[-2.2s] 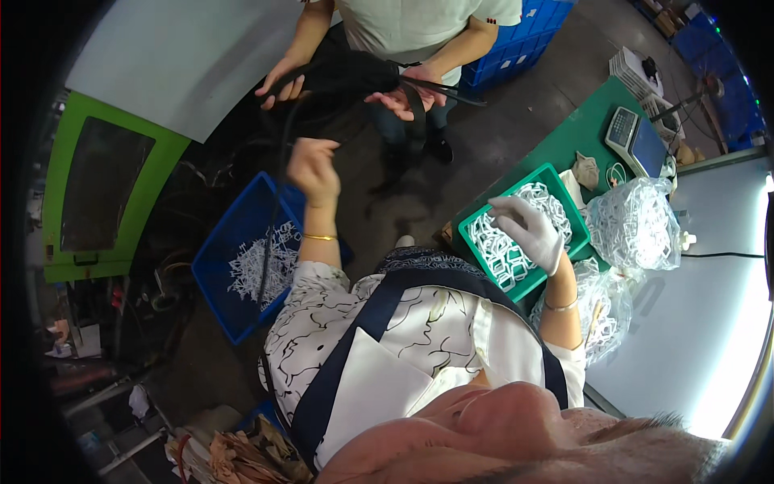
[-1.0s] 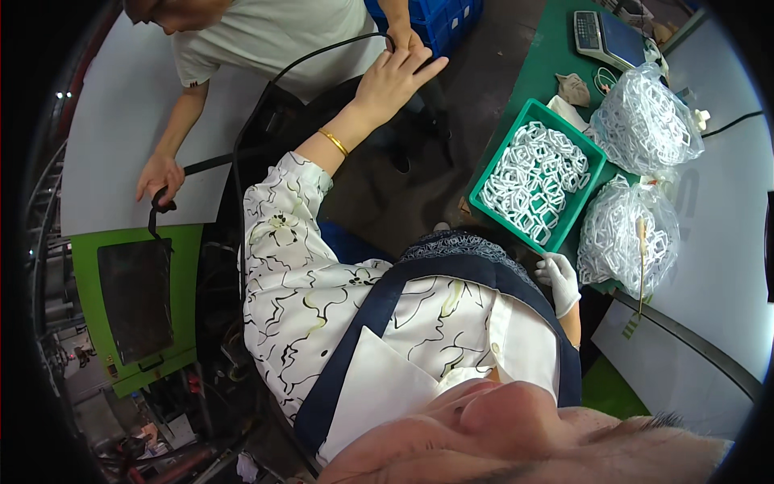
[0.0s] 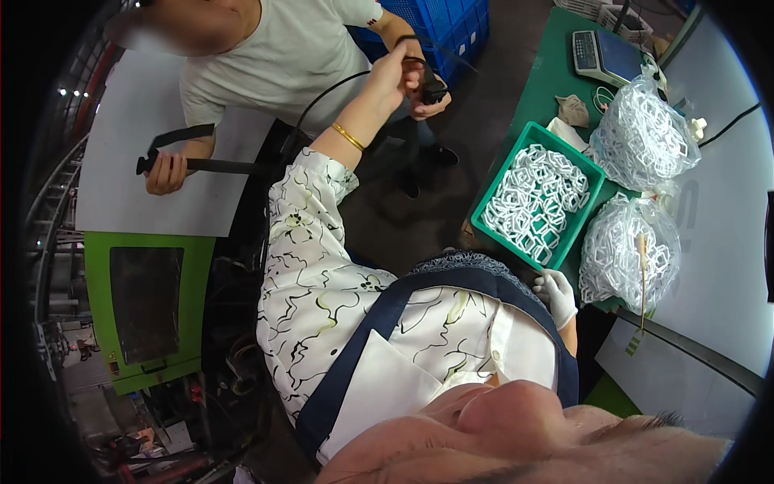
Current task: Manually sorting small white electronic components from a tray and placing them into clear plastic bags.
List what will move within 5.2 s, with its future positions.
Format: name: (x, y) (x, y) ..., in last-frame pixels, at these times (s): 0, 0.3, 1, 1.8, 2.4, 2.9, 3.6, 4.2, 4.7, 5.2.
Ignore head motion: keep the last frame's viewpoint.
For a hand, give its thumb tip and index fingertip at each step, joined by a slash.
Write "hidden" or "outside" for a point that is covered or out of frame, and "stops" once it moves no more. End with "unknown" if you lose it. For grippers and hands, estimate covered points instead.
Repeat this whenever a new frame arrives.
black waist strap with buckle: (429, 85) (417, 65) (405, 96) (401, 141) (418, 154) (441, 144) (439, 125) (437, 119) (496, 150) (515, 174)
left hand: (405, 44)/(415, 57) (379, 14)/(376, 3) (420, 142)/(440, 116) (385, 148)/(405, 136) (415, 166)/(430, 149) (442, 153)/(453, 135) (443, 129)/(435, 117) (451, 115)/(441, 121) (502, 166)/(486, 155) (508, 191)/(504, 189)
right hand: (547, 275)/(542, 272) (545, 271)/(540, 270) (545, 274)/(540, 271) (541, 271)/(536, 269) (542, 275)/(536, 273) (540, 273)/(535, 271) (531, 322)/(523, 321) (537, 304)/(527, 303) (534, 348)/(524, 346) (513, 388)/(500, 384)

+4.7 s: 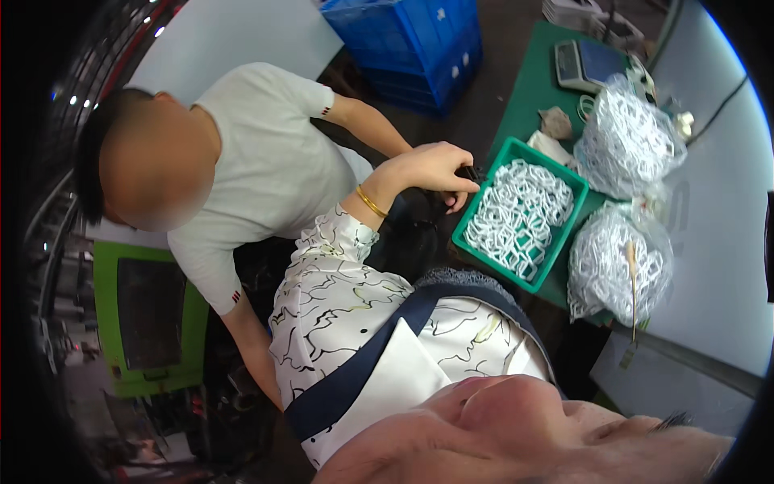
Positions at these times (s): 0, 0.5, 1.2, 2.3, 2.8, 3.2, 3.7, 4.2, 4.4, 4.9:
black waist strap with buckle: (466, 174) (479, 195) (509, 236) (475, 229) (462, 252) (466, 261) (472, 269) (474, 273) (477, 273) (480, 280)
left hand: (473, 188)/(459, 179) (480, 213)/(476, 212) (505, 247)/(504, 249) (477, 242)/(472, 240) (454, 263)/(450, 263) (460, 267)/(451, 280) (465, 258)/(467, 269) (467, 269)/(468, 279) (469, 268)/(468, 280) (477, 282)/(474, 292)
right hand: (531, 360)/(521, 359) (510, 401)/(497, 397) (547, 379)/(533, 363) (561, 393)/(553, 387) (581, 273)/(569, 272) (511, 255)/(503, 268) (491, 274)/(489, 287) (490, 275)/(489, 289) (492, 273)/(490, 287) (486, 278)/(489, 289)

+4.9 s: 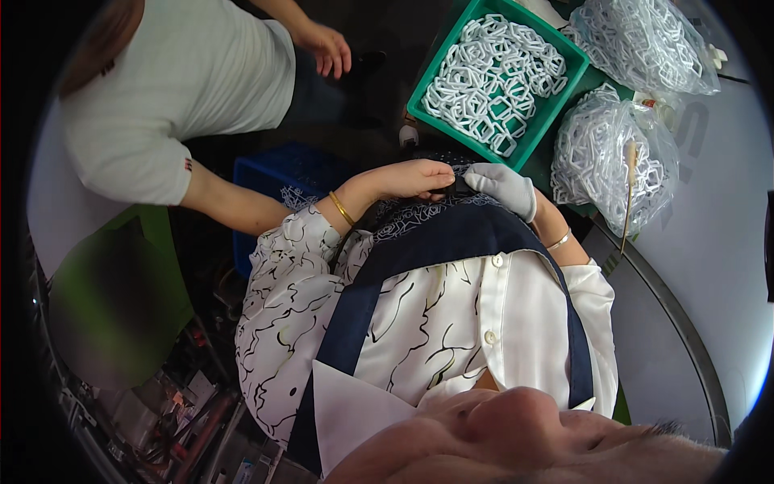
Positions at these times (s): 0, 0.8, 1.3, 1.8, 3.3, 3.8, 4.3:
black waist strap with buckle: (458, 178) (439, 184) (442, 195) hidden hidden hidden hidden
left hand: (454, 181)/(450, 193) (417, 175)/(414, 167) (362, 214)/(360, 213) (335, 105)/(341, 89) (520, 122)/(531, 110) (450, 75)/(444, 68) (451, 77)/(452, 47)
right hand: (465, 177)/(469, 188) (515, 168)/(499, 173) (519, 237)/(518, 219) (566, 174)/(565, 158) (521, 149)/(533, 140) (521, 143)/(542, 145) (620, 227)/(634, 227)

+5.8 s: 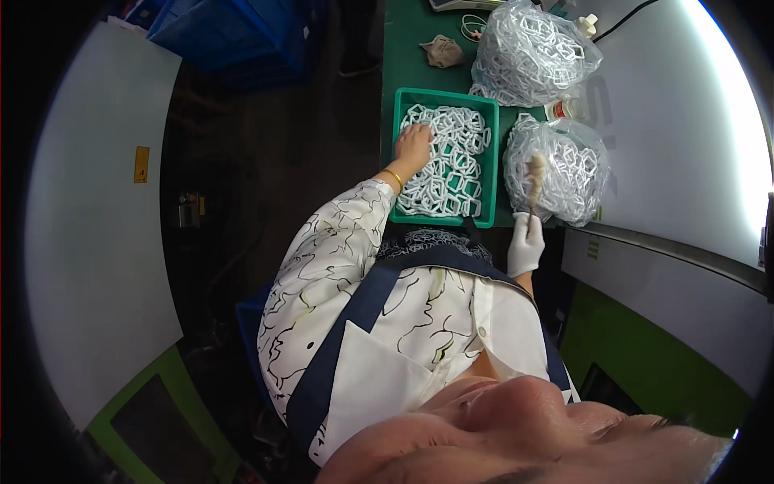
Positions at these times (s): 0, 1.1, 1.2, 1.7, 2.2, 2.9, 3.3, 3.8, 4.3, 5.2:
wooden stick with wrapped tip: (535, 184) (533, 171) (517, 158) (469, 132) (495, 145) (518, 125) (491, 99) (536, 152) (526, 123) (517, 129)
handful of white plastic rings: hidden (436, 115) (446, 122) (448, 124) (450, 127) (496, 162) (499, 148) (491, 135) (501, 157) (491, 162)
left hand: (426, 143)/(429, 139) (435, 114)/(439, 107) (442, 123)/(447, 113) (451, 133)/(455, 113) (450, 126)/(448, 115) (493, 168)/(499, 153) (493, 149)/(504, 131) (492, 134)/(501, 124) (506, 156)/(517, 150) (499, 145)/(513, 149)
right hand: (524, 216)/(519, 214) (528, 212)/(526, 205) (519, 199)/(514, 194) (486, 173)/(483, 171) (499, 181)/(495, 180) (493, 171)/(494, 156) (498, 153)/(503, 135) (531, 196)/(523, 192) (498, 177)/(507, 169) (502, 184)/(504, 175)

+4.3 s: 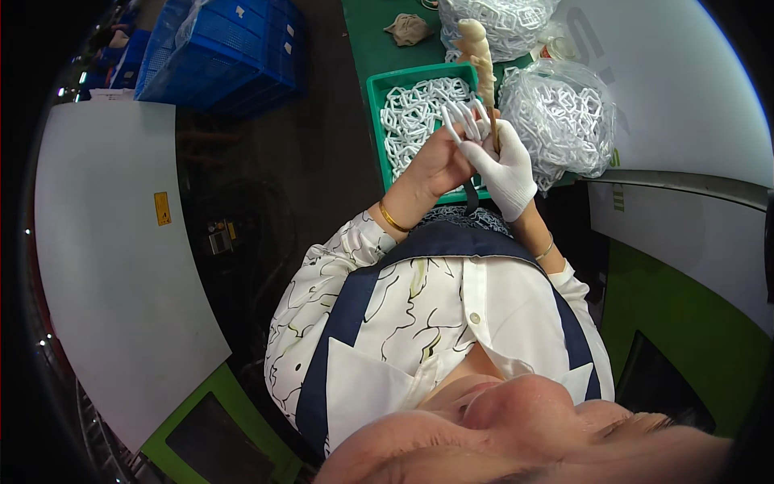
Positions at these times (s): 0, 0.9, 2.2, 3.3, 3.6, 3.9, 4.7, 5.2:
wooden stick with wrapped tip: (484, 77) (480, 87) (439, 89) (448, 88) (520, 69) (489, 104) (630, 144) (589, 154)
handful of white plastic rings: (466, 122) (459, 130) (463, 113) (467, 110) (469, 107) (453, 108) (559, 85) (505, 102)
left hand: (472, 119)/(485, 109) (464, 110)/(482, 109) (456, 102)/(482, 84) (460, 99)/(485, 84) (458, 104)/(473, 82) (453, 100)/(466, 80) (555, 77)/(559, 72) (520, 91)/(520, 89)
right hand: (464, 145)/(473, 133) (475, 151)/(477, 140) (455, 146)/(467, 129) (461, 153)/(475, 136) (510, 126)/(512, 119) (513, 150)/(511, 150) (606, 185)/(594, 178) (585, 196)/(577, 194)

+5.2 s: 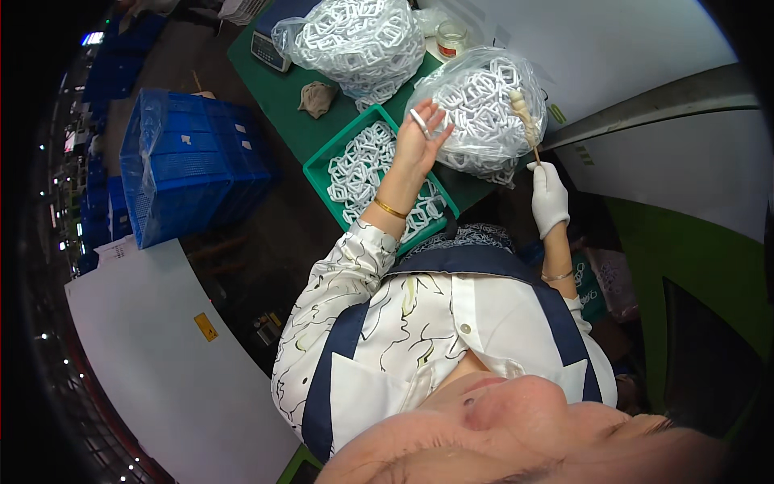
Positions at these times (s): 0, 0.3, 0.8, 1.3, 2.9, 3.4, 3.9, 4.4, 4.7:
wooden stick with wrapped tip: (526, 123) (519, 137) (526, 122) (494, 149) (517, 120) (503, 119) (498, 123) (501, 130) (499, 131)
handful of white plastic rings: (426, 122) (447, 102) hidden hidden hidden hidden hidden hidden hidden
left hand: (431, 106)/(434, 101) (456, 109)/(450, 93) (479, 130)/(480, 107) (451, 156)/(454, 140) (379, 180)/(371, 168) (360, 166)/(355, 157) (373, 167)/(372, 164) (385, 169)/(370, 163) (376, 168)/(365, 164)
right hand: (540, 167)/(535, 167) (538, 171)/(536, 174) (541, 159)/(541, 151) (519, 177)/(514, 165) (540, 155)/(539, 144) (531, 152)/(527, 140) (525, 158)/(523, 147) (526, 165)/(524, 153) (525, 165)/(522, 155)

